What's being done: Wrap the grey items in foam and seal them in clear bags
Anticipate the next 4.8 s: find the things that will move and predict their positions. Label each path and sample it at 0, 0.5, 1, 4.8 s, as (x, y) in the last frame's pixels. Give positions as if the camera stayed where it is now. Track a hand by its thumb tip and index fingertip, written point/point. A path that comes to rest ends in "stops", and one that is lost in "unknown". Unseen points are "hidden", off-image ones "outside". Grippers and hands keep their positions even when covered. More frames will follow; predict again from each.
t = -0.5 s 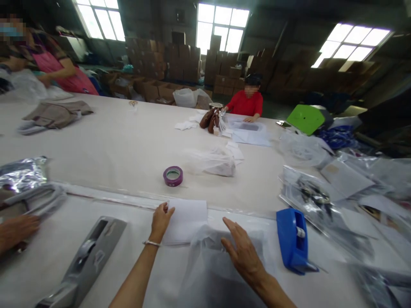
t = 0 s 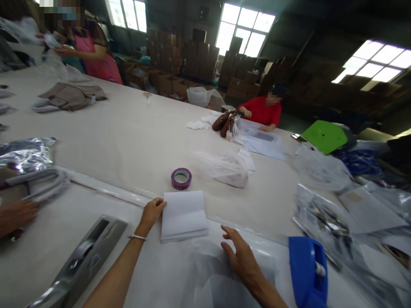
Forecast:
foam-wrapped grey item: (228, 282) (228, 282) (228, 282) (230, 300)
white paper sheet: (184, 213) (172, 208) hidden (167, 214)
left hand: (168, 203)/(166, 205) (150, 195)/(150, 196) (256, 287)/(263, 282) (163, 223)/(169, 220)
right hand: (225, 244)/(221, 228) (222, 238)/(218, 225) (258, 222)/(246, 213) outside/(222, 284)

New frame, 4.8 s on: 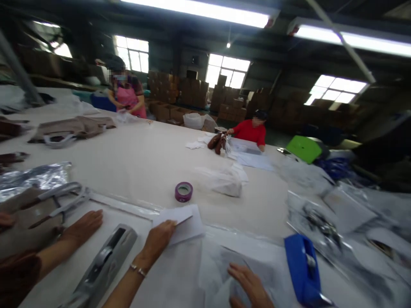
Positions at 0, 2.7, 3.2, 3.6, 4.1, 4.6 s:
clear bag with printed warning: hidden hidden (309, 220) (290, 210) (266, 196) (257, 194)
crumpled translucent plastic bag: (220, 181) (220, 181) (220, 181) (220, 181) (218, 163) (223, 160)
right hand: (231, 293)/(225, 269) (319, 239)/(314, 231) (322, 240)/(324, 244) unknown

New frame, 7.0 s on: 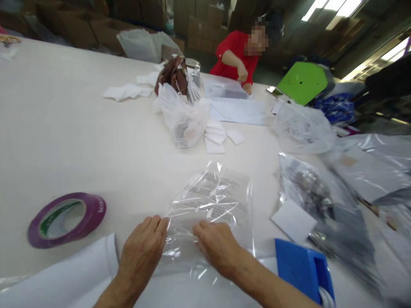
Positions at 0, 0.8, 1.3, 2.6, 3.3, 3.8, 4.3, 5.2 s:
clear bag with printed warning: (211, 210) (202, 195) (211, 217) (211, 258) (211, 254) (214, 277) (218, 295) outside
left hand: (161, 225)/(167, 222) (155, 261)/(151, 245) (155, 288)/(160, 290) outside outside unknown
right hand: (201, 235)/(199, 235) (247, 240)/(249, 237) (238, 268)/(248, 268) outside outside outside outside outside

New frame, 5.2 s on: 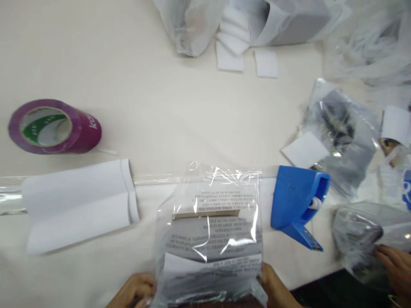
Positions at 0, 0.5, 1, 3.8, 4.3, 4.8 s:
foam-wrapped grey item: (211, 248) (207, 256) (217, 296) outside outside outside
clear bag with printed warning: (211, 227) (205, 238) (214, 264) outside outside outside
white paper sheet: (211, 272) (210, 272) outside hidden hidden hidden
right hand: (243, 268)/(237, 266) outside/(231, 288) outside unknown

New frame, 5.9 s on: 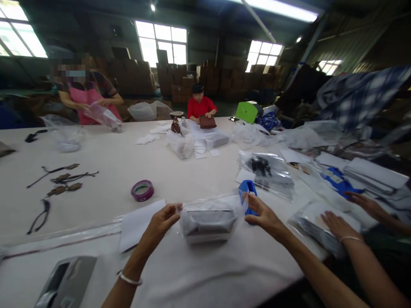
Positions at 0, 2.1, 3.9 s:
left hand: (180, 214)/(181, 209) (169, 212)/(172, 211) (160, 210)/(165, 208)
right hand: (246, 215)/(245, 197) (243, 197)/(240, 195) (246, 198)/(243, 193)

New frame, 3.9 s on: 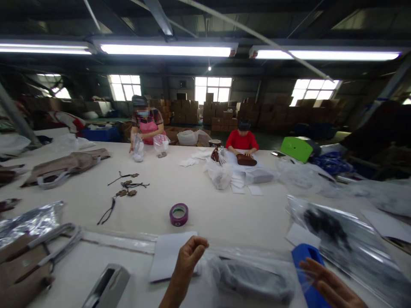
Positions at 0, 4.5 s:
right hand: (313, 272)/(303, 259) (267, 177)/(268, 180)

